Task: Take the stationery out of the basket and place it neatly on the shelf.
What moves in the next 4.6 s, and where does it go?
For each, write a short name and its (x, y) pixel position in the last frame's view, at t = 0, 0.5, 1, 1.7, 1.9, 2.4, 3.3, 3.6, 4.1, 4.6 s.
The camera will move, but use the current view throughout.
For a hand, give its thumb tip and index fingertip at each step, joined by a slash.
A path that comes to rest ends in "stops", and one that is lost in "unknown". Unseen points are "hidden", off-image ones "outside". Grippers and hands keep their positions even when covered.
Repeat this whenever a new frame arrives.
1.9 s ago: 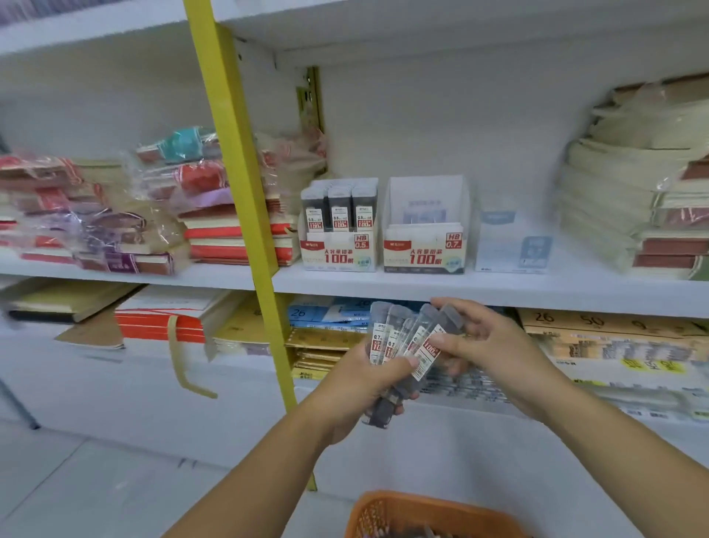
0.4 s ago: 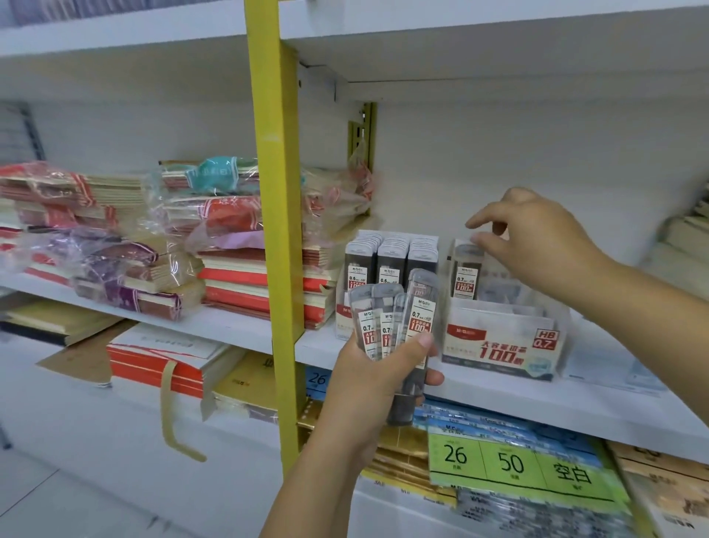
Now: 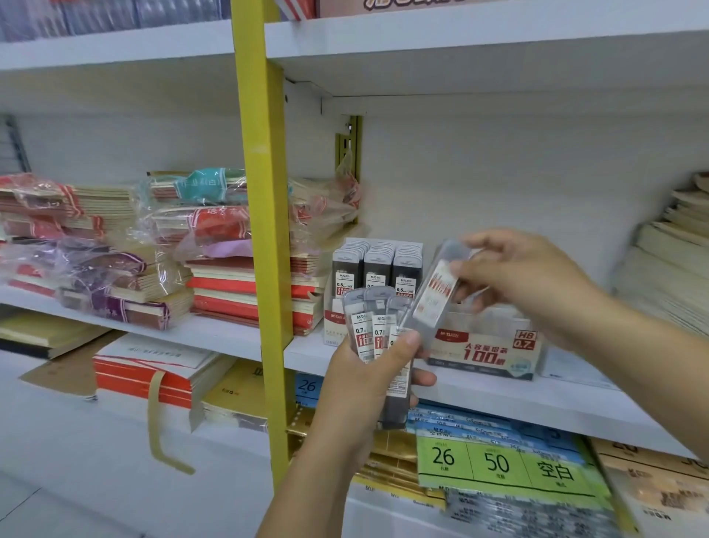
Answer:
pencil lead case: (435, 295) (452, 272) (449, 290) (449, 290) (449, 290) hidden hidden hidden hidden hidden
pencil lead case: (399, 361) (388, 360) (394, 356) (457, 264) (476, 247) (449, 284) (448, 292) hidden hidden hidden
pencil lead case: (380, 338) (373, 339) (376, 334) (387, 355) (384, 355) (386, 346) (464, 254) (456, 269) (450, 284) (450, 284)
pencil lead case: (360, 335) (353, 335) (354, 334) (360, 342) (359, 342) (356, 337) (371, 356) (379, 353) (394, 355) (479, 251)
left hand: (425, 326)/(415, 321) (394, 338)/(394, 326) (402, 328)/(397, 315) (390, 326)/(399, 330) (391, 328)/(395, 337) (391, 334)/(393, 324) (382, 333)/(394, 331) (391, 334)/(400, 330) (408, 340)/(408, 327) (409, 357)/(413, 329)
right hand: (448, 265)/(447, 246) (459, 250)/(457, 228) (438, 255)/(428, 255) (488, 231)/(495, 218) (491, 213)/(493, 205) (449, 259)/(450, 252) (473, 232)/(473, 220) (460, 244)/(456, 235) (453, 259)/(445, 254) (506, 213)/(512, 204)

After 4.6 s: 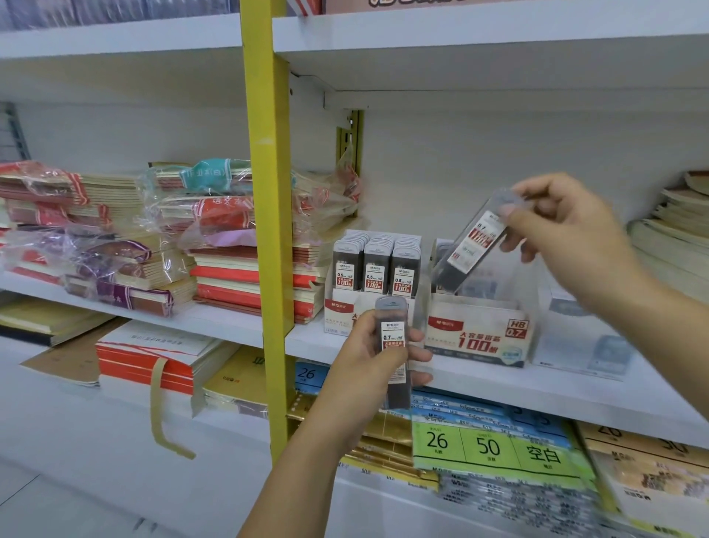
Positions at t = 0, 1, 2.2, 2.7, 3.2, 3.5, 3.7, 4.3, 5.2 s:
pencil lead case: (475, 243) (474, 273) hidden hidden hidden hidden hidden hidden hidden
pencil lead case: (393, 352) (394, 338) (487, 256) (476, 276) hidden hidden hidden hidden hidden
left hand: (406, 344)/(411, 317) (401, 336)/(402, 309) (437, 338)/(437, 298) (435, 333)/(440, 294) outside outside outside outside outside
right hand: (501, 206)/(507, 197) (470, 250)/(475, 238) (486, 231)/(492, 222) (477, 249)/(473, 237) outside outside outside outside outside

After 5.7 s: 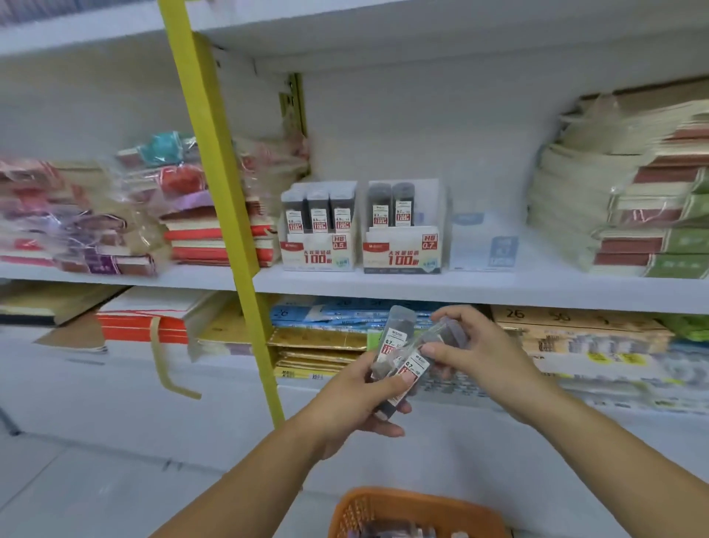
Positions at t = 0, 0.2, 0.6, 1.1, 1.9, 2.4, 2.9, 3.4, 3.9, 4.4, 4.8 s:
pencil lead case: hidden hidden (416, 326) (409, 166) (398, 207) stops
pencil lead case: hidden hidden hidden hidden (329, 235) (382, 207) (422, 201) (427, 207) hidden hidden hidden
pencil lead case: hidden hidden (395, 323) (345, 250) (346, 247) (348, 250) (347, 252) (348, 252) (358, 251) (427, 192) (428, 209)
pencil lead case: (393, 342) (389, 339) (371, 318) (316, 249) (315, 245) (324, 246) (325, 248) (325, 249) (333, 247) (339, 255) (344, 254)
left hand: (414, 375)/(410, 353) (412, 359)/(415, 348) (396, 334)/(397, 321) (338, 254)/(341, 246) (337, 250)/(340, 242) (345, 251)/(350, 243) (340, 252)/(346, 244) (340, 254)/(345, 244) (350, 251)/(356, 242) stops
right hand: (418, 349)/(427, 319) (420, 342)/(408, 309) (406, 320)/(410, 277) (420, 153)/(418, 134) (399, 174)/(395, 169) (394, 182)/(400, 163) (421, 186)/(418, 167) (419, 184)/(425, 179) (361, 212)/(358, 204) (428, 163)/(422, 157) (423, 185)/(422, 181)

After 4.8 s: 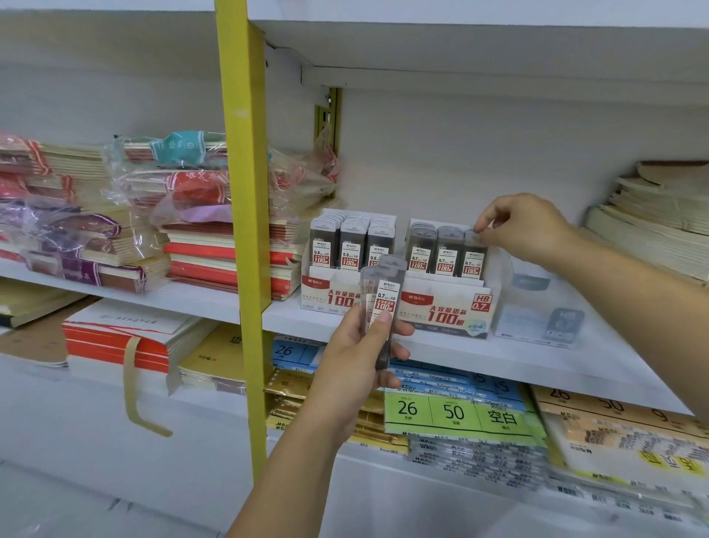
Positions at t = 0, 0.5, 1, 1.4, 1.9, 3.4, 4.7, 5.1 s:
pencil lead case: (384, 307) (397, 311) (486, 231) (474, 255) hidden hidden hidden hidden
pencil lead case: (369, 305) (378, 308) (382, 319) (381, 318) (393, 315) (475, 260) stops
left hand: (388, 309)/(401, 297) (400, 312)/(407, 297) (390, 317)/(402, 300) (387, 316)/(396, 300) (396, 311)/(409, 301) (397, 404)/(399, 375) outside outside
right hand: (472, 233)/(473, 229) (408, 275)/(402, 251) (494, 207)/(489, 193) (475, 227)/(476, 219) (435, 250)/(420, 241) (464, 360)/(449, 349) outside outside

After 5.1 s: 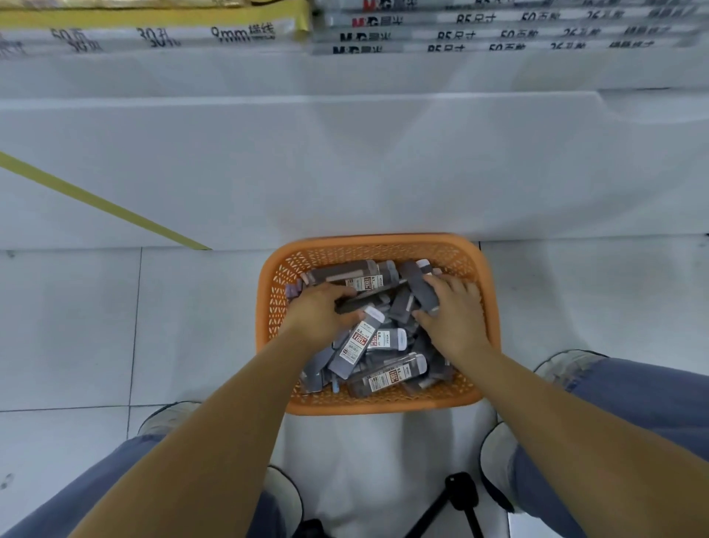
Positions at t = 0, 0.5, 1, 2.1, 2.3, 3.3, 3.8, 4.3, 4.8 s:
left hand: (362, 310)/(354, 288) (350, 316)/(346, 287) (331, 300)/(340, 294) unknown
right hand: (415, 308)/(426, 272) (415, 323)/(424, 285) (430, 308)/(431, 284) unknown

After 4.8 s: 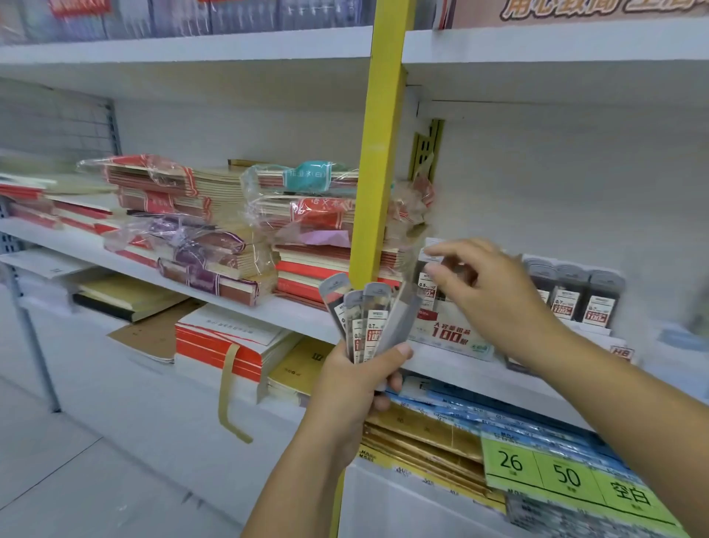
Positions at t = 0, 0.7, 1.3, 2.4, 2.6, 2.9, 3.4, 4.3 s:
pencil lead case: (399, 322) (452, 371) (456, 245) (428, 285) stops
pencil lead case: (376, 325) (377, 337) (377, 323) (437, 329) (479, 252) (564, 244) (547, 301) hidden
pencil lead case: (356, 331) (357, 341) (361, 328) (386, 351) (378, 350) (402, 346) (468, 356) (588, 286)
pencil lead case: (338, 307) (341, 315) (346, 306) (369, 317) (362, 316) (387, 312) (453, 324) (467, 344)
left hand: (410, 348)/(398, 339) (416, 362)/(407, 354) (393, 345)/(395, 330) (416, 347)/(420, 336) (396, 342)/(403, 338) (419, 337)/(423, 328) (484, 350)/(484, 345) (483, 354)/(493, 358)
right hand: (427, 264)/(419, 248) (463, 380)/(455, 350) (454, 242)/(479, 208) (454, 288)/(446, 273) (495, 223)/(496, 210) (580, 210)/(577, 196) (552, 279)/(553, 256) (614, 265)/(623, 240)

